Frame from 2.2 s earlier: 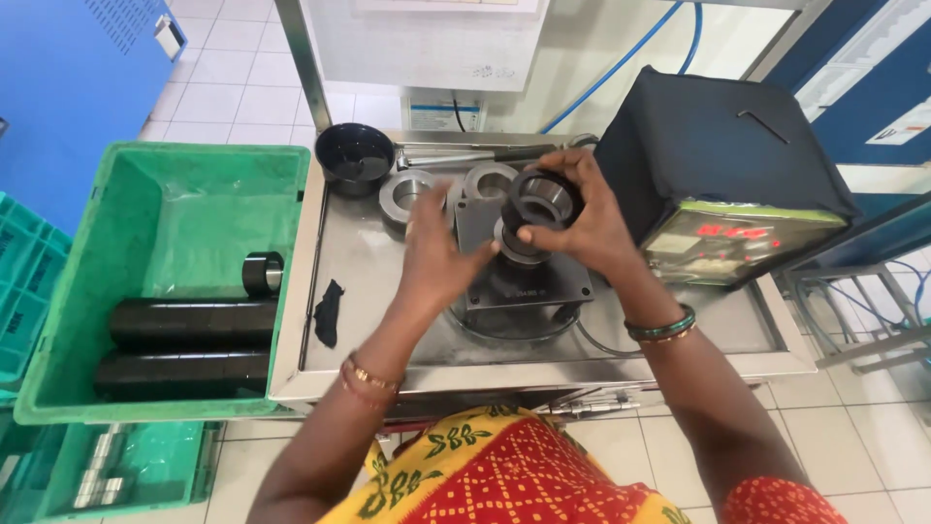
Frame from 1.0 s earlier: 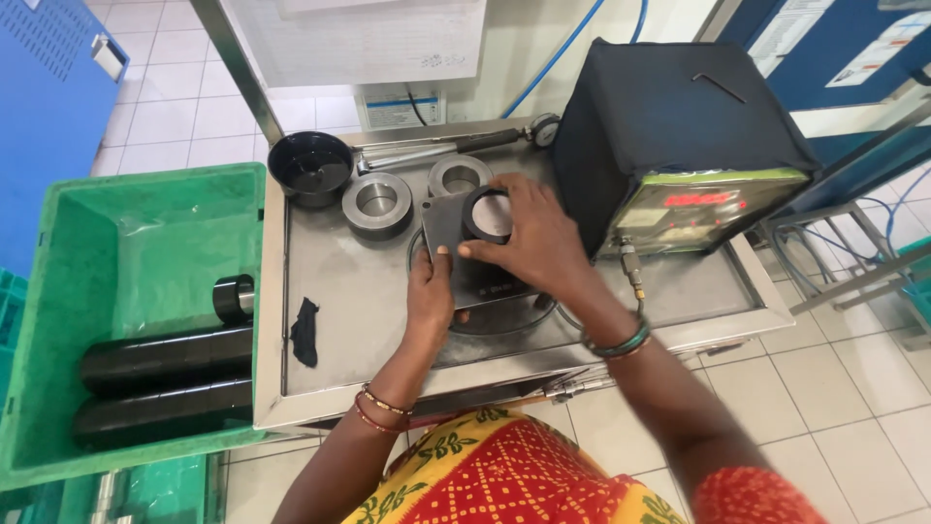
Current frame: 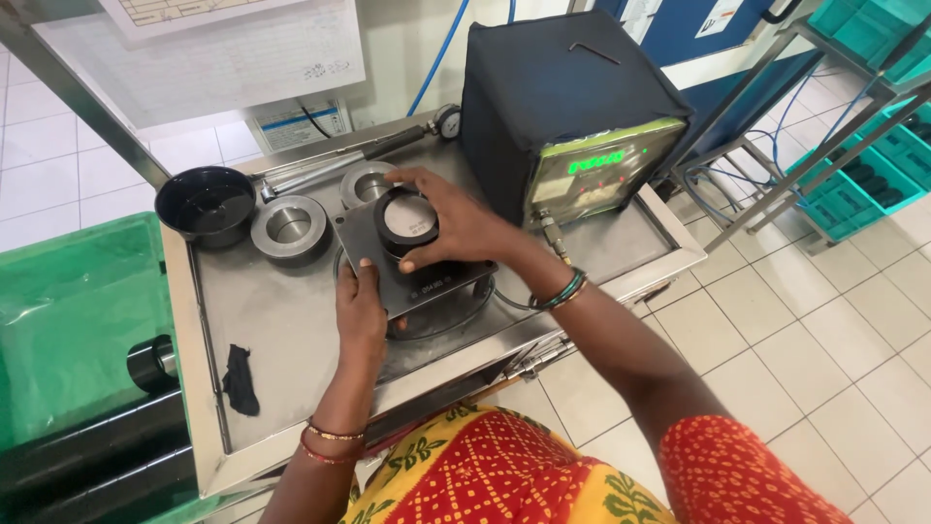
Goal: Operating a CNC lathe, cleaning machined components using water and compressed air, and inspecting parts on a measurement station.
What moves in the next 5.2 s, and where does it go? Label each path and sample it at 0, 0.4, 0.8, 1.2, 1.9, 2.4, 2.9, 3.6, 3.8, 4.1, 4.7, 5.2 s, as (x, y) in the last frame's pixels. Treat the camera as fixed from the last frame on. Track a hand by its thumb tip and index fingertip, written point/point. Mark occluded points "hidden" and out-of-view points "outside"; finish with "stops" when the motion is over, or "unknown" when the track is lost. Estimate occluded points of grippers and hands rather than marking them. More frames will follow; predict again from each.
black metal ring: (409, 220) (407, 215) (321, 286) (110, 321) (197, 359) hidden hidden hidden hidden hidden hidden hidden
left hand: (365, 258)/(378, 259) (364, 256)/(376, 252) (276, 293)/(317, 273) (125, 303)/(115, 310) (194, 334)/(171, 352) (439, 376)/(437, 372) outside outside outside outside outside outside
right hand: (403, 270)/(391, 177) (396, 252)/(396, 180) (313, 337)/(281, 246) (411, 360)/(398, 340) (527, 399)/(521, 387) (774, 430)/(764, 414) outside outside outside outside outside outside

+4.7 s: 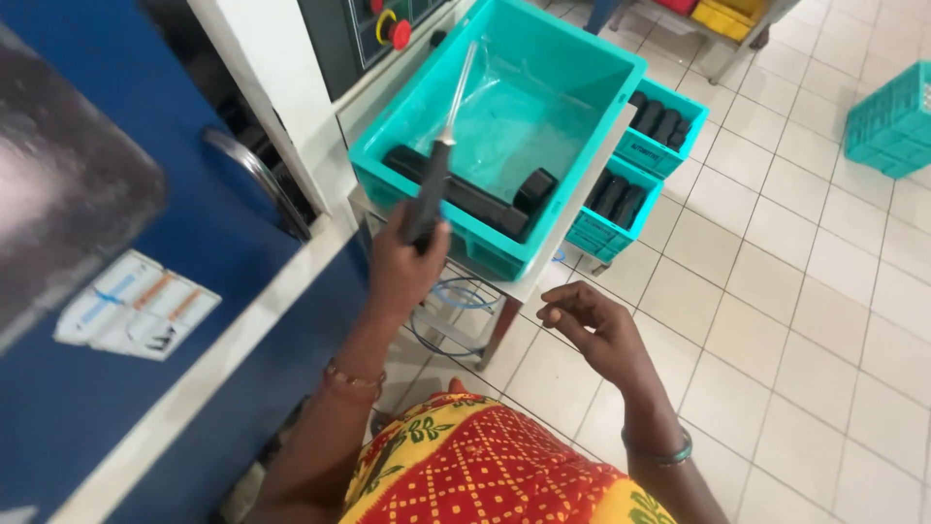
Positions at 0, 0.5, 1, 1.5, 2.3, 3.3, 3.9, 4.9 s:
black metal ring: (535, 189) (535, 189) (528, 184) (514, 98) (484, 88) (479, 128) (472, 56) outside
black air blow gun with blue hose: (428, 196) (217, 191) (263, 151) (255, 164) (128, 268) outside outside outside
blue sliding lathe door with window: (102, 204) (102, 204) (1, 150) (59, 154) (15, 294) outside outside outside
left hand: (446, 226)/(434, 221) (246, 216)/(217, 193) (297, 177)/(288, 160) (290, 178)/(277, 167) (173, 266)/(144, 273) (38, 389)/outside outside outside
right hand: (550, 314)/(546, 302) (496, 194)/(490, 181) (515, 203)/(532, 196) (542, 71)/(527, 91) (491, 73)/(489, 83) (477, 148)/(471, 107) (480, 29)/(454, 43) outside

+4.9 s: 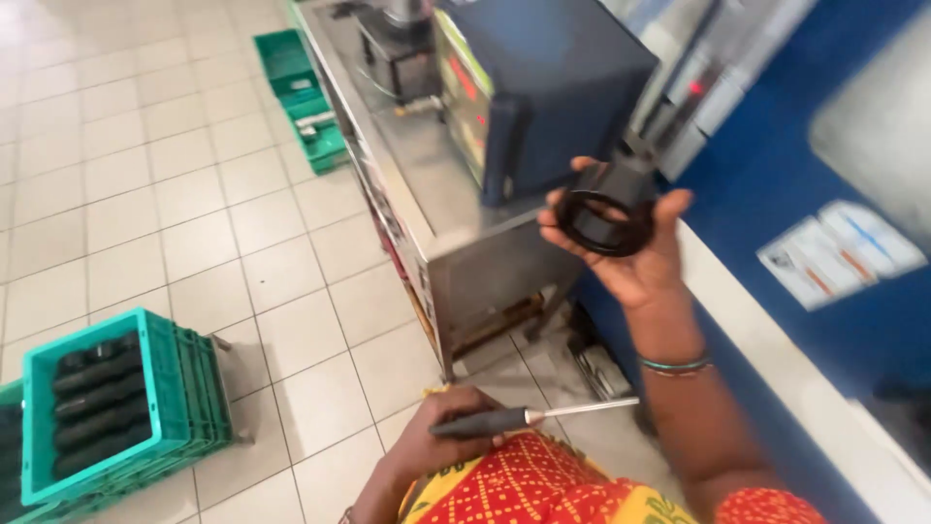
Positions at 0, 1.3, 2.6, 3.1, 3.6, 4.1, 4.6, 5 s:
black metal ring: (605, 215) outside (436, 109) outside outside outside outside outside
black air blow gun with blue hose: (483, 424) (269, 266) (307, 283) (424, 331) (602, 459) (833, 308) outside (898, 299)
blue sliding lathe door with window: (851, 175) (851, 175) (851, 175) (851, 175) (851, 175) (851, 175) (898, 80) (872, 81)
left hand: (494, 442)/(497, 416) (277, 280)/(284, 276) (310, 300)/(320, 292) (429, 383)/(444, 362) (572, 472)/(580, 455) (836, 360)/(868, 327) outside (916, 307)/(898, 275)
right hand: (686, 197)/(578, 164) outside (488, 64)/(410, 77) outside/(584, 498) outside outside outside outside

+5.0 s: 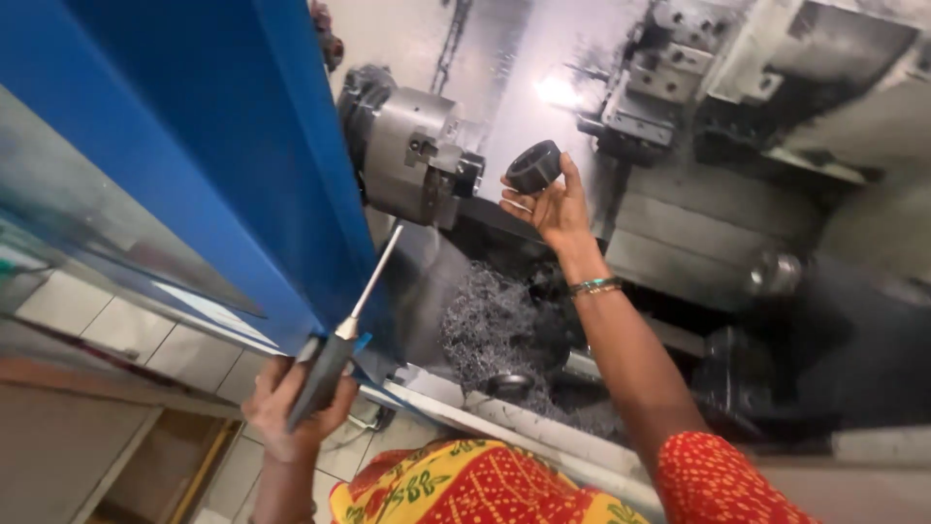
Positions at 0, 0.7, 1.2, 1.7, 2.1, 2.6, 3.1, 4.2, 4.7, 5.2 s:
black metal ring: (534, 167) (513, 124) (508, 120) (508, 120) (506, 126) (533, 161) (597, 194) (618, 311) (639, 316) (646, 321)
black metal ring with shiny bore: (468, 173) (471, 174) (469, 175) (471, 173) (469, 180) (493, 207) (535, 243) (567, 356) (585, 359) (591, 362)
black air blow gun with blue hose: (323, 376) (238, 352) (235, 373) (256, 450) (403, 320) (443, 297) (471, 251) (473, 262) (505, 291) (505, 266)
blue sliding lathe door with window: (160, 189) (104, 178) (75, 182) (344, 220) stops
left hand: (344, 370)/(311, 355) (265, 343)/(248, 339) (267, 362)/(254, 349) (306, 428)/(273, 404) (418, 369)/(409, 338) (462, 329)/(434, 317) (486, 264)/(466, 266) (491, 288)/(459, 275) (513, 329)/(498, 303) (507, 308)/(497, 284)
right hand: (567, 155)/(518, 167) (550, 118)/(492, 128) (543, 111)/(490, 124) (544, 110)/(490, 126) (543, 115)/(492, 131) (571, 154)/(516, 164) (641, 195)/(582, 184) (661, 309)/(600, 299) (686, 316)/(634, 298) (693, 321)/(638, 303)

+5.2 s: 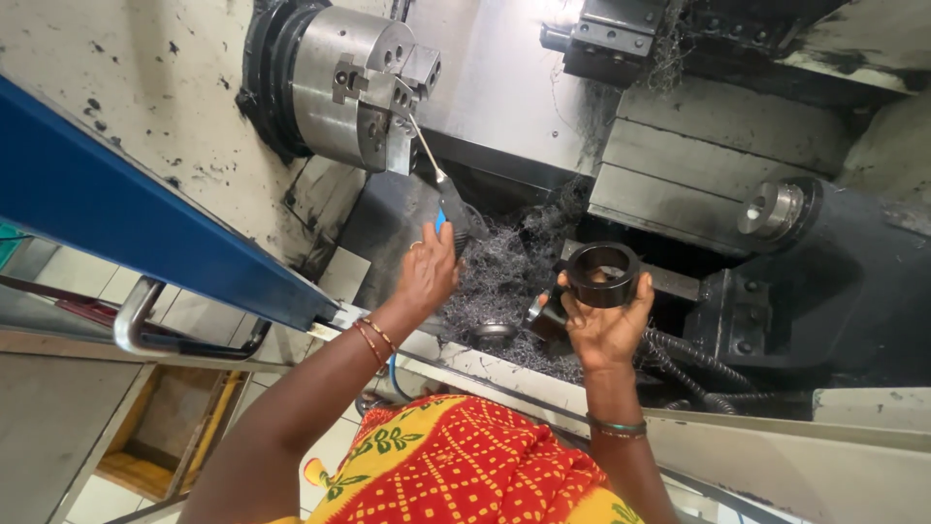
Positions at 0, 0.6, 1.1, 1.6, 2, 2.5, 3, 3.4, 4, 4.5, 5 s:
black metal ring: (602, 275) (601, 277) (599, 275) (526, 233) (472, 195) (415, 141) (383, 119) (380, 114) stops
black metal ring with shiny bore: (548, 316) (548, 319) (547, 318) (504, 280) (450, 243) (425, 188) (402, 168) (403, 171) (408, 167) (414, 172) hidden
black air blow gun with blue hose: (454, 215) (456, 214) (450, 212) (367, 322) (353, 356) (69, 420) (88, 415) (85, 409) (85, 407) (77, 399) (97, 421)
blue sliding lathe door with window: (116, 211) (116, 211) (116, 211) (116, 211) (116, 211) outside outside outside outside outside outside
left hand: (459, 262)/(445, 237) (462, 265)/(445, 232) (463, 259)/(435, 219) (355, 390)/(377, 339) (353, 422)/(357, 374) (127, 392)/(84, 375) (123, 389)/(92, 384) (117, 383)/(83, 392) (123, 372)/(87, 375) (121, 364)/(84, 352) (141, 390)/(113, 376)
right hand: (652, 274)/(595, 254) (650, 275)/(596, 256) (650, 273)/(593, 256) (566, 224)/(523, 219) (508, 179)/(463, 185) (423, 149)/(417, 128) (385, 126)/(387, 111) (377, 123)/(396, 105) stops

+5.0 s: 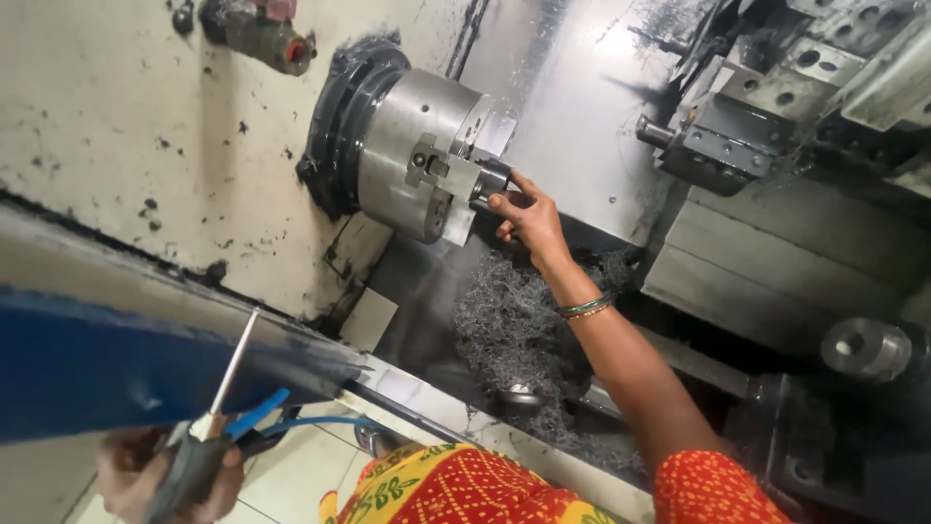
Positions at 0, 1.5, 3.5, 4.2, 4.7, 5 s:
black metal ring: (490, 185) (492, 185) (502, 171) (525, 186) stops
black air blow gun with blue hose: (186, 473) (189, 465) (159, 435) hidden hidden (308, 237)
blue sliding lathe door with window: (109, 364) (116, 373) (93, 314) hidden hidden (343, 248)
left hand: (231, 443)/(206, 423) (234, 440)/(195, 407) (178, 437)/(149, 430) unknown
right hand: (490, 196)/(513, 171) (491, 199)/(513, 172) (499, 192)/(517, 167) outside outside outside

